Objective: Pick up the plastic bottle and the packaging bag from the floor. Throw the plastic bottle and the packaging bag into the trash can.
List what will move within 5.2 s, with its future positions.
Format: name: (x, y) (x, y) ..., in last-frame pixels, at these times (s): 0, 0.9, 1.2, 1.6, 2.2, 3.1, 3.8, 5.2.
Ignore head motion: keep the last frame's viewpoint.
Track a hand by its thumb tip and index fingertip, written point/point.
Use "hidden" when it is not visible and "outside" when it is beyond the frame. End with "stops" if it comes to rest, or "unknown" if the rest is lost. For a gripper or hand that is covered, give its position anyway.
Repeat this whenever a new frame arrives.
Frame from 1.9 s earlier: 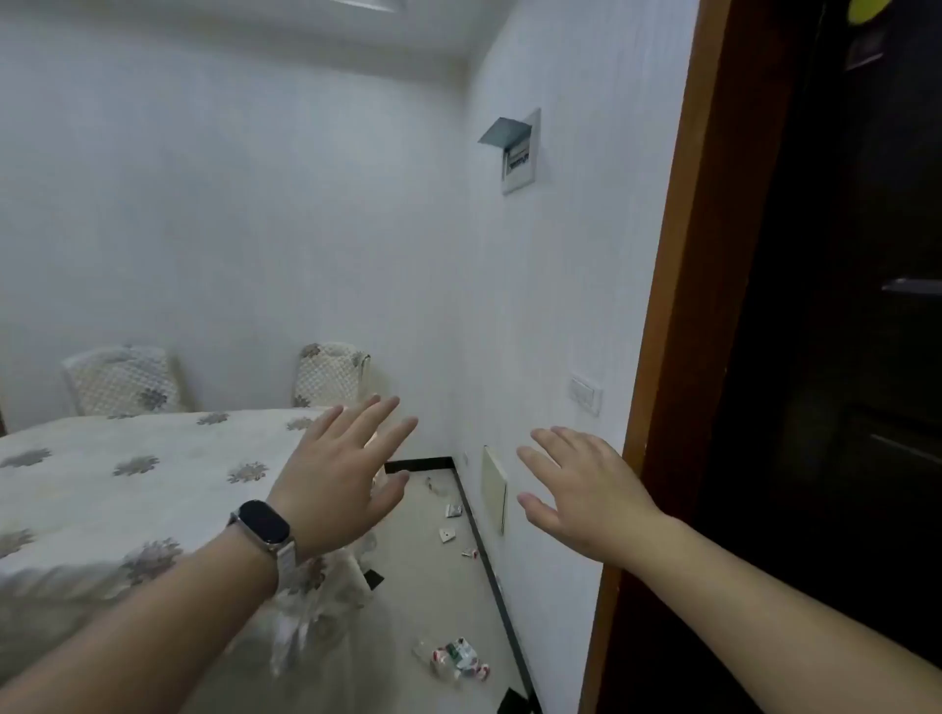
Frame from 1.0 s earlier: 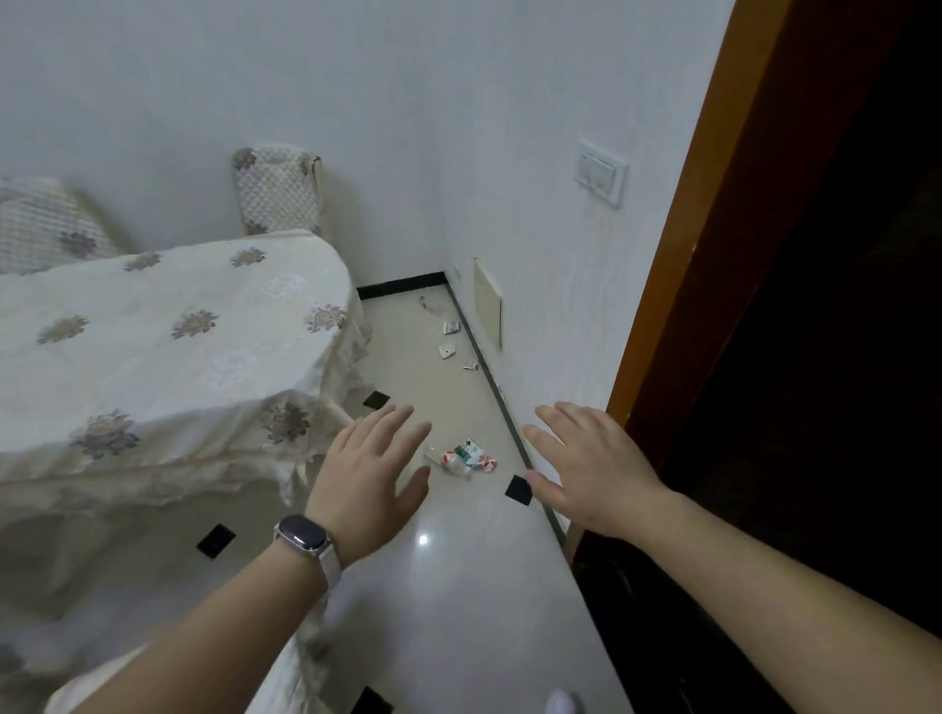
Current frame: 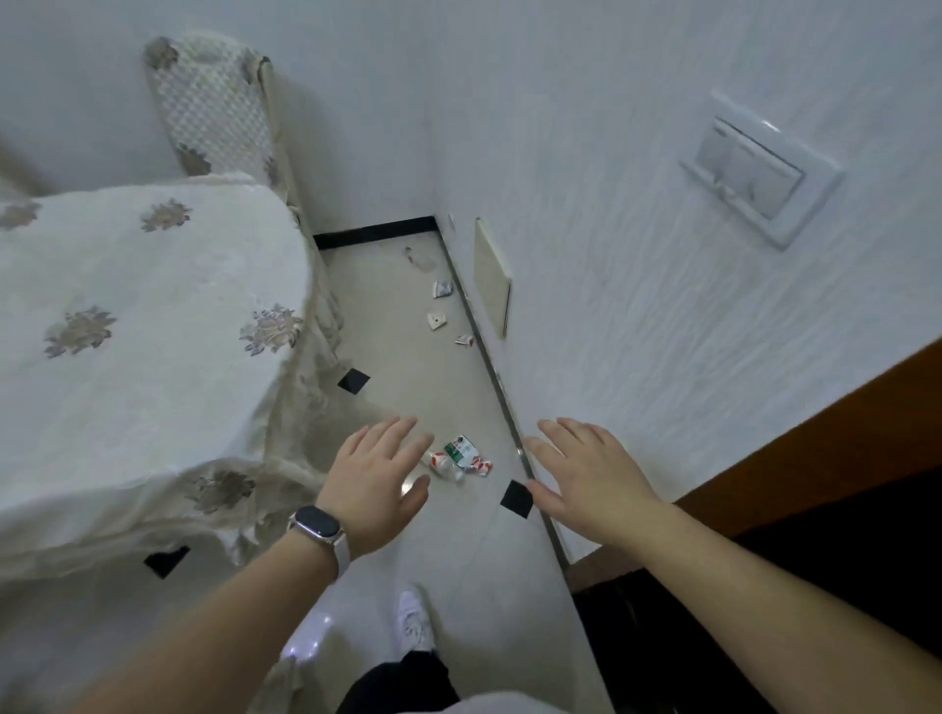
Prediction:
clear plastic bottle with red and white label: (440, 465) (440, 465) (440, 465) (440, 465) (440, 465) (436, 461) (427, 382) (258, 263)
green and white packaging bag with red scrap: (465, 453) (465, 453) (465, 453) (465, 453) (465, 453) (469, 443) (463, 381) (341, 250)
left hand: (421, 480)/(423, 445) (400, 334)/(400, 324) (420, 325)/(416, 315) (427, 367)/(425, 361) (439, 439)/(437, 434) (429, 462)/(429, 448) (430, 394)/(424, 384) (292, 276)/(266, 272)
right hand: (535, 482)/(540, 451) (455, 342)/(464, 340) (466, 338)/(473, 338) (468, 370)/(475, 364) (470, 449)/(474, 437) (475, 459)/(476, 455) (469, 382)/(470, 385) (350, 240)/(350, 240)

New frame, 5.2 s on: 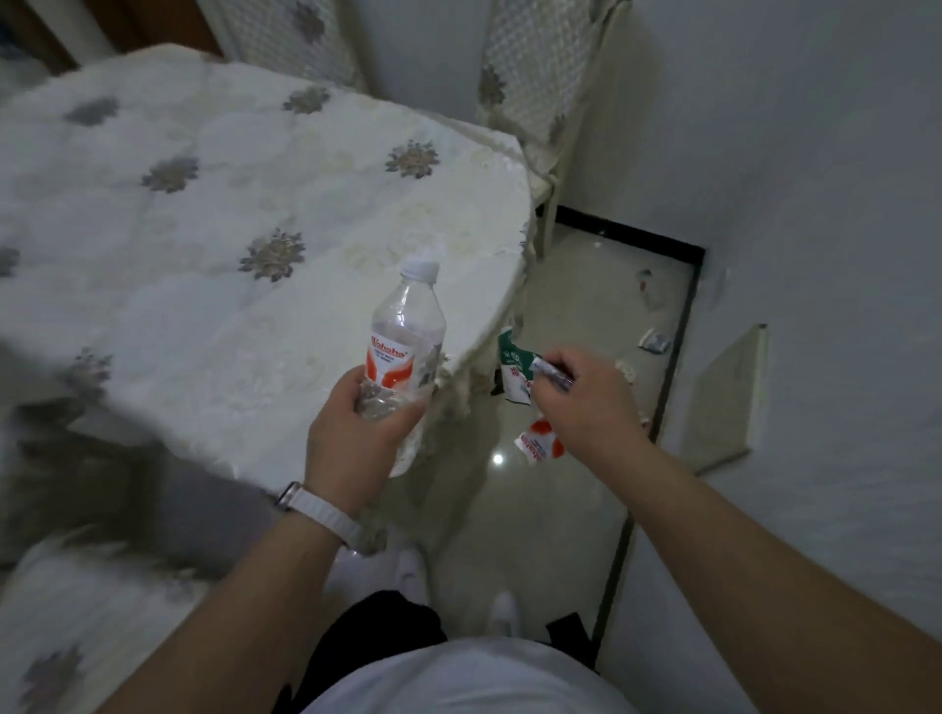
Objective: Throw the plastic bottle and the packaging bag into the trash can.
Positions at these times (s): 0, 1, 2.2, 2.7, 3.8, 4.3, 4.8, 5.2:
clear plastic bottle with red and white label: (399, 358) hidden hidden hidden hidden hidden hidden outside
green and white packaging bag with red scrap: (523, 374) outside hidden hidden hidden outside outside outside
right hand: (539, 378)/(536, 385) outside unknown

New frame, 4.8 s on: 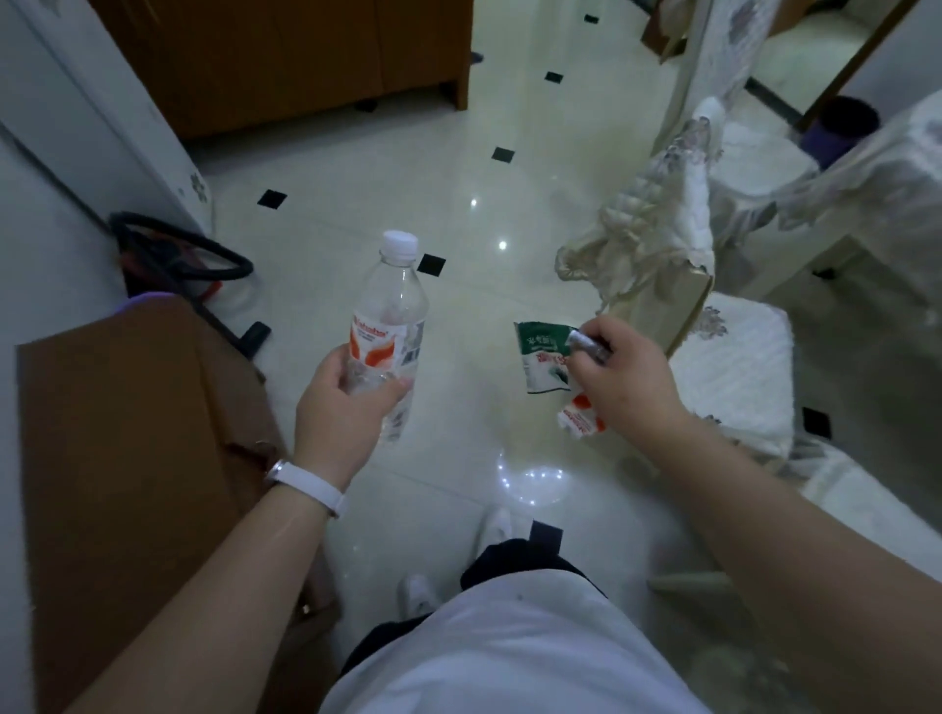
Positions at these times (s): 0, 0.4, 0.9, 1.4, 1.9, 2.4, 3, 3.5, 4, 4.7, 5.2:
clear plastic bottle with red and white label: (386, 342) (418, 209) (453, 70) (411, 11) outside outside outside outside outside outside outside
green and white packaging bag with red scrap: (546, 359) (530, 236) (538, 112) (486, 44) (491, 6) outside outside outside outside outside outside
left hand: (408, 381)/(386, 356) (430, 241)/(418, 217) (463, 99)/(450, 81) (415, 34)/(409, 19) outside outside outside outside outside outside outside
right hand: (582, 350)/(574, 350) (555, 233)/(550, 232) (560, 112)/(554, 107) (502, 43)/(498, 39) (507, 7)/outside outside outside outside outside outside outside

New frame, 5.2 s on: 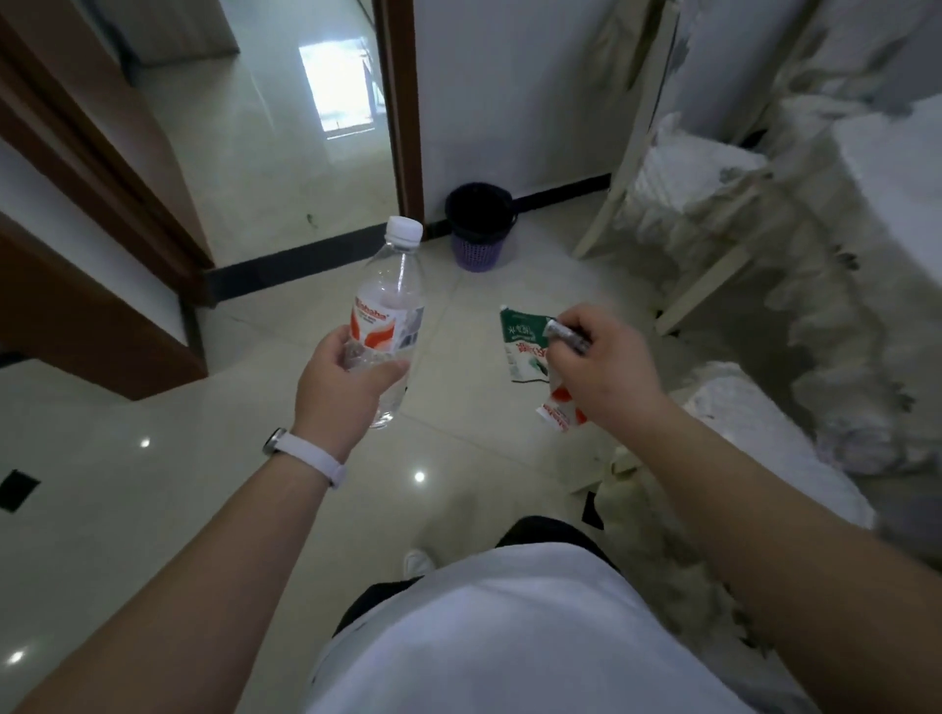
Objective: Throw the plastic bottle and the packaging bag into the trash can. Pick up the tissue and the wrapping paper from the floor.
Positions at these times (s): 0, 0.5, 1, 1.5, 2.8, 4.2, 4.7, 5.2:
clear plastic bottle with red and white label: (384, 324) (408, 192) (481, 53) (477, 13) (474, 167) hidden hidden hidden
green and white packaging bag with red scrap: (528, 347) (511, 206) (568, 78) (552, 37) (501, 168) hidden hidden hidden
left hand: (408, 360)/(382, 331) (419, 219)/(402, 199) (490, 79)/(474, 63) (484, 31)/(473, 22) (484, 174)/(471, 171) (498, 64)/(499, 63) (550, 5)/(561, 7) (615, 47)/(641, 51)
right hand: (559, 338)/(550, 338) (535, 200)/(531, 198) (590, 75)/(588, 69) (567, 36)/(561, 34) (505, 167)/(506, 167) (523, 67)/(534, 77) (582, 17)/(600, 31) (628, 85)/(657, 109)

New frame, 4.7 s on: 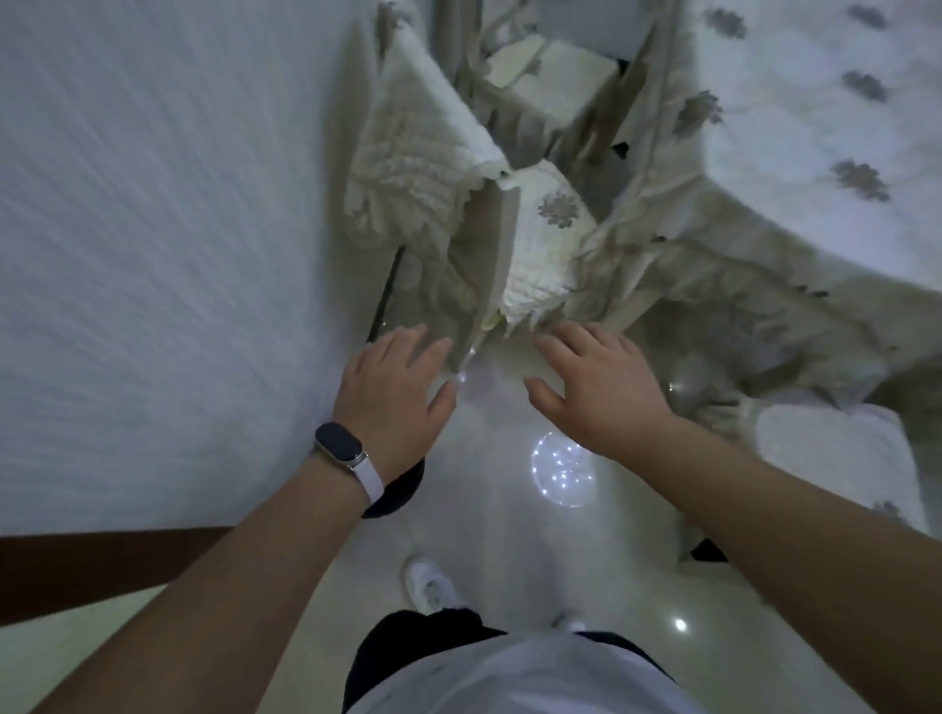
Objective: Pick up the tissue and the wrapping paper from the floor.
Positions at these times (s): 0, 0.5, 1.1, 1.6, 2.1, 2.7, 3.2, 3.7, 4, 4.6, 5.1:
left hand: (446, 383)/(437, 349) (826, 533)/(810, 469) outside outside outside outside outside outside outside outside outside
right hand: (535, 380)/(547, 354) outside outside outside outside outside outside outside outside outside outside

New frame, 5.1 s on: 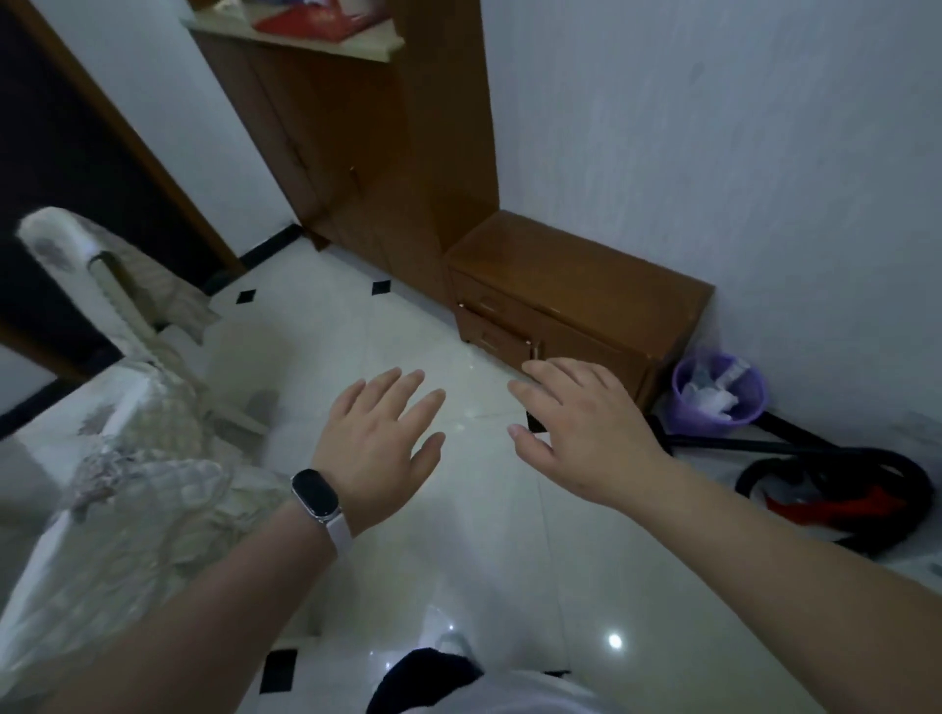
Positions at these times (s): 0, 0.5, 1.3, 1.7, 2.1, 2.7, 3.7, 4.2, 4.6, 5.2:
left hand: (434, 435)/(429, 400) (357, 315)/(357, 298) (255, 204)/(253, 197) (242, 155)/(236, 152) (198, 154)/(192, 151) (113, 149)/(111, 151) (29, 136)/(21, 139) outside outside outside
right hand: (519, 424)/(524, 390) (419, 295)/(426, 279) (292, 193)/(295, 183) (283, 146)/(284, 143) (236, 136)/(237, 136) (140, 128)/(144, 128) (57, 126)/(55, 130) outside outside outside

